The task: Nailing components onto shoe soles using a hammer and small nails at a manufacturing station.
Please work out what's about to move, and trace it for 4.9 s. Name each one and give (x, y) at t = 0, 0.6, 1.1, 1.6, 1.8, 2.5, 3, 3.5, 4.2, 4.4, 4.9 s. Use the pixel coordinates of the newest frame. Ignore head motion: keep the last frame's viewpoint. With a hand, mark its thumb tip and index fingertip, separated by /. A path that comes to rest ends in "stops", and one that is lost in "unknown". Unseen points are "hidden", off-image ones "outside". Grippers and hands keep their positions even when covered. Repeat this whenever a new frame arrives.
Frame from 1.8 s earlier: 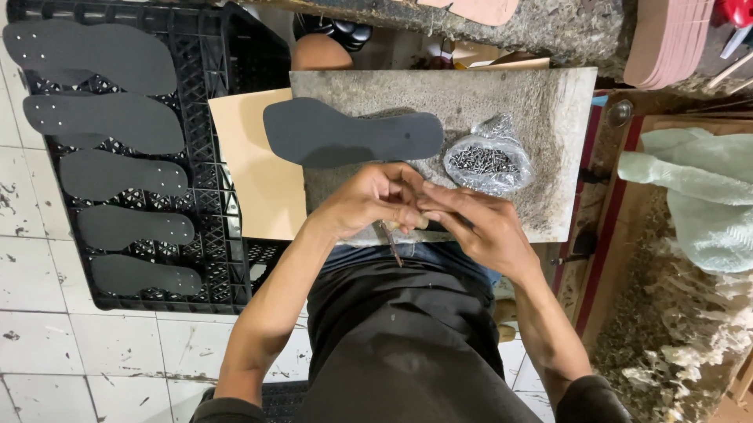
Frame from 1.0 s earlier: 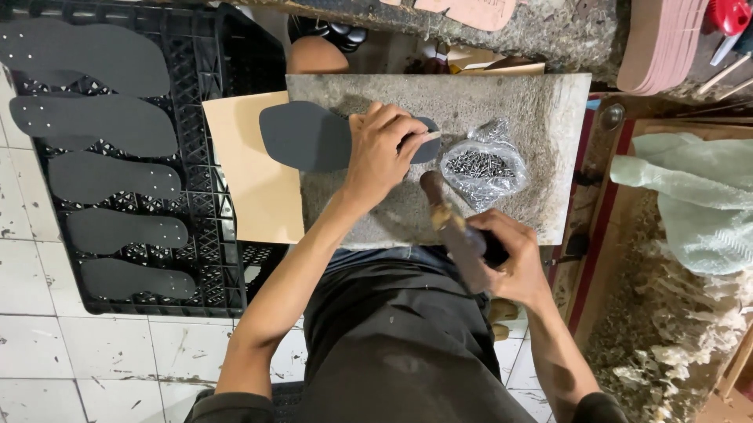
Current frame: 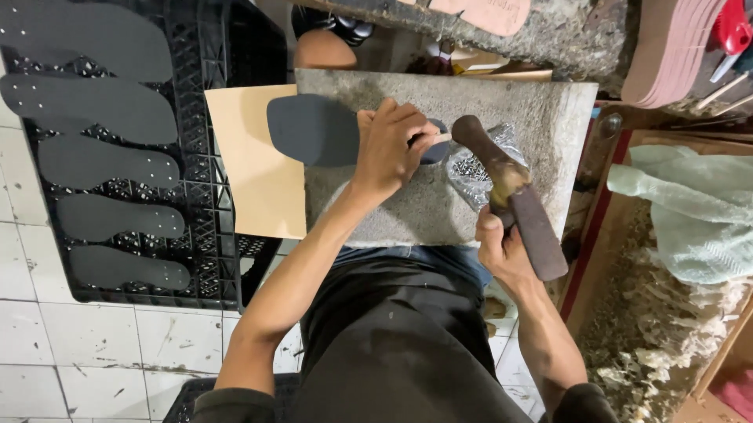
cobbler's hammer: (507, 192) (491, 181) (515, 225) (530, 269) (459, 200) (445, 224) (411, 251) (411, 251) (406, 247) (406, 246) (483, 216)
black shoe sole with heel: (353, 135) (349, 141) (355, 165) (350, 162) (351, 163) (350, 163) (356, 149) (355, 146) stops
left hand: (438, 136)/(431, 143) (435, 146)/(430, 136) (413, 197)/(415, 150) (410, 196)/(415, 149) (407, 200)/(415, 157) (405, 192)/(411, 147) (409, 176)/(427, 154) (456, 206)/(455, 194) (433, 164)/(429, 166) (431, 162)/(426, 165) (425, 161)/(429, 167)
right hand: (480, 220)/(481, 207) (473, 210)/(470, 201) (485, 241)/(475, 262) (465, 252)/(469, 258) (440, 227)/(449, 230) (439, 249)/(464, 235) (481, 187)/(483, 178) (496, 188)/(492, 198) (416, 264)/(433, 242) (422, 263)/(435, 244) (468, 249)/(482, 241)

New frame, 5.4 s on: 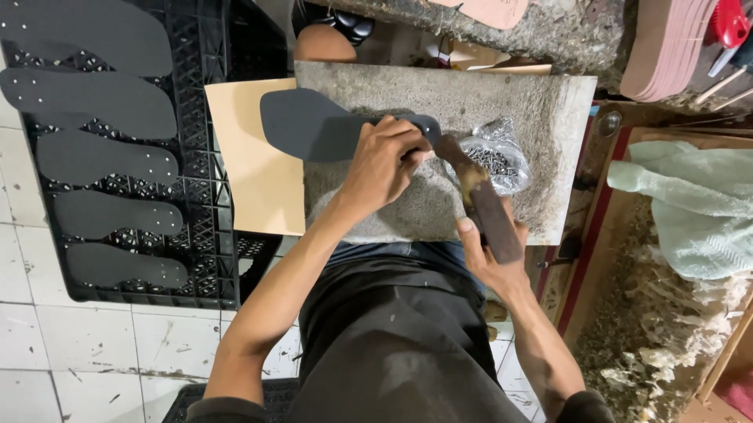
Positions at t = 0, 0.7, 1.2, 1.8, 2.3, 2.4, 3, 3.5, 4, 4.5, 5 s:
cobbler's hammer: (476, 190) (486, 197) (472, 193) (451, 180) (432, 226) (403, 233) (396, 228) stops
left hand: (423, 146)/(426, 157) (418, 159)/(422, 145) (402, 166)/(406, 115) (401, 164)/(402, 116) (399, 156)/(411, 113) (401, 152)/(413, 122) (402, 162)/(412, 139) (454, 207)/(456, 187) (399, 169)/(396, 163) (371, 155)/(372, 150) (413, 124)/(407, 126)
right hand: (463, 223)/(468, 198) (462, 230)/(467, 243) (461, 227)/(461, 207) (446, 211)/(452, 195) (442, 242)/(455, 220) (418, 251)/(441, 232) (473, 167)/(479, 166) (459, 197)/(458, 197) (437, 147)/(442, 134) (448, 144)/(438, 144) (403, 244)/(414, 220)

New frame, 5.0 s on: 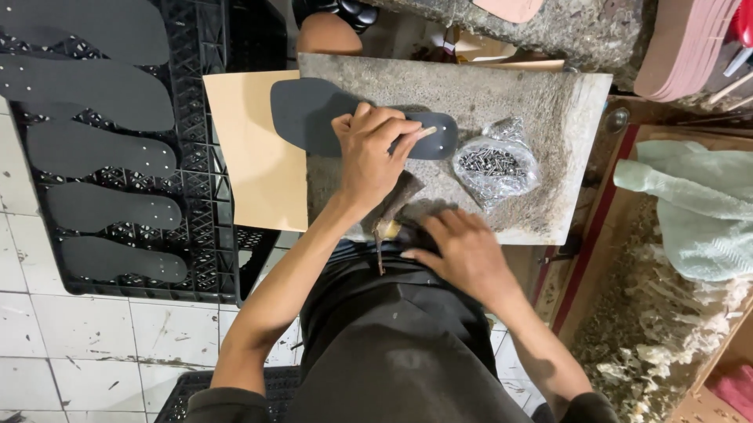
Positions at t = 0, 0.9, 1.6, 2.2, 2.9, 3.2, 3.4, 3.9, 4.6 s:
cobbler's hammer: (395, 229) (454, 165) (493, 180) (476, 227) (429, 179) (393, 241) (406, 246) stops
left hand: (425, 127)/(418, 130) (414, 126)/(410, 133) (407, 168)/(397, 115) (389, 161)/(386, 116) (387, 162)/(388, 119) (389, 157)/(413, 125) (399, 154)/(420, 129) (411, 167)/(421, 134) (464, 192)/(468, 180)
right hand: (409, 248)/(421, 223) (462, 212)/(466, 179) (485, 213)/(479, 194) (441, 208)/(450, 185) (433, 205)/(454, 194) (421, 256)/(438, 238) (466, 205)/(472, 193) (479, 172)/(482, 169) (505, 162)/(510, 176)

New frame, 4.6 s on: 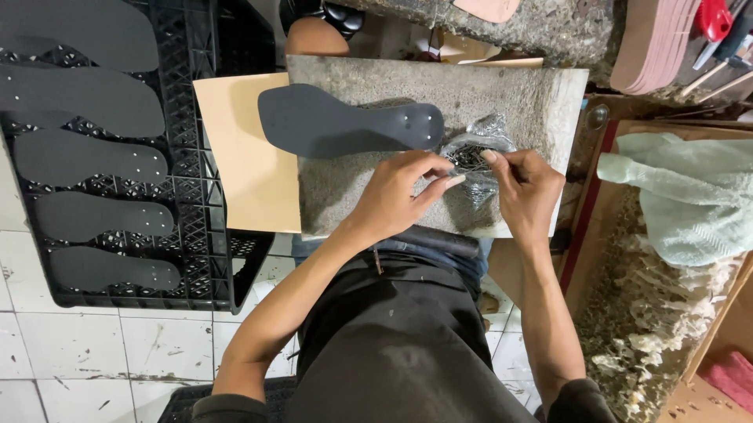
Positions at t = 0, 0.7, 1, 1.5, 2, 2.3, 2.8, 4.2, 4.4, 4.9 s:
cobbler's hammer: (406, 236) (391, 229) (425, 228) (461, 181) (467, 190) (462, 180) (440, 179) (391, 214) (388, 202) (388, 202)
black shoe sole with heel: (349, 126) (349, 126) (347, 125) (345, 125) (343, 126) (343, 123) (341, 134) (334, 146) (313, 136) (70, 195)
left hand: (453, 181)/(456, 170) (401, 139)/(403, 135) (412, 139)/(406, 140) (409, 142)/(405, 145) (399, 150)/(392, 157) (403, 152)/(401, 147) (378, 158)/(380, 114) (379, 164)/(355, 109) (323, 161)/(271, 117) (49, 201)/(41, 208)
right hand: (491, 153)/(497, 167) (406, 244)/(410, 223) (429, 252)/(432, 230) (451, 216)/(454, 187) (445, 219)/(455, 194) (447, 211)/(452, 185) (421, 206)/(442, 181) (391, 233)/(402, 209) (326, 231)/(318, 192) (124, 232)/(108, 188)

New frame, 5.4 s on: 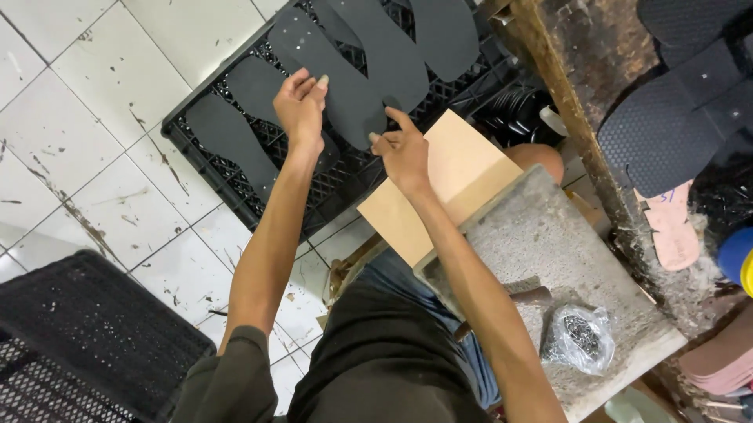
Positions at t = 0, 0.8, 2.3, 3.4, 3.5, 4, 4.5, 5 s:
cobbler's hammer: (500, 311) (500, 311) hidden (549, 344) (536, 343) (551, 362) (551, 362) (529, 351)
black shoe sole with heel: (685, 115) (685, 115) (565, 373) (615, 314) (609, 301) (571, 271) (585, 278) (582, 275)
left hand: (324, 80)/(308, 72) (360, 94)/(349, 80) (610, 398)/(608, 352) (633, 325)/(640, 308) (622, 333)/(639, 309) (566, 308)/(588, 308) (603, 373)/(612, 348) (623, 316)/(617, 311)
right hand: (371, 138)/(385, 111) (545, 168)/(561, 148) (590, 387)/(629, 354) (552, 357)/(563, 345) (533, 362)/(550, 347) (613, 351)/(613, 353) (607, 360)/(605, 351) (529, 368)/(545, 358)

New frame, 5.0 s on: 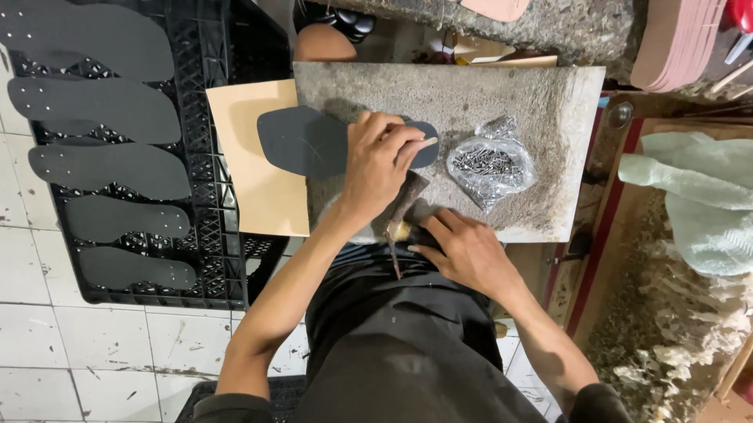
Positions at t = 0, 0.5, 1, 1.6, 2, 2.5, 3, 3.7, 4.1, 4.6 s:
cobbler's hammer: (406, 233) (492, 207) (472, 167) (488, 172) (475, 166) (491, 211) (468, 185) (402, 243) stops
left hand: (426, 136)/(421, 135) (430, 135)/(426, 135) (418, 133)/(419, 140) (417, 167)/(406, 121) (402, 174)/(397, 122) (401, 173)/(398, 122) (401, 173)/(395, 121) (403, 163)/(425, 137) (424, 172)/(420, 148) (443, 189)/(446, 178)
right hand: (418, 247)/(426, 225) (464, 236)/(473, 219) (459, 211)/(468, 191) (475, 209)/(469, 194) (462, 202)/(464, 187) (442, 194)/(449, 172) (423, 200)/(432, 184) (456, 209)/(463, 202) (480, 171)/(488, 178) (493, 163)/(499, 186)

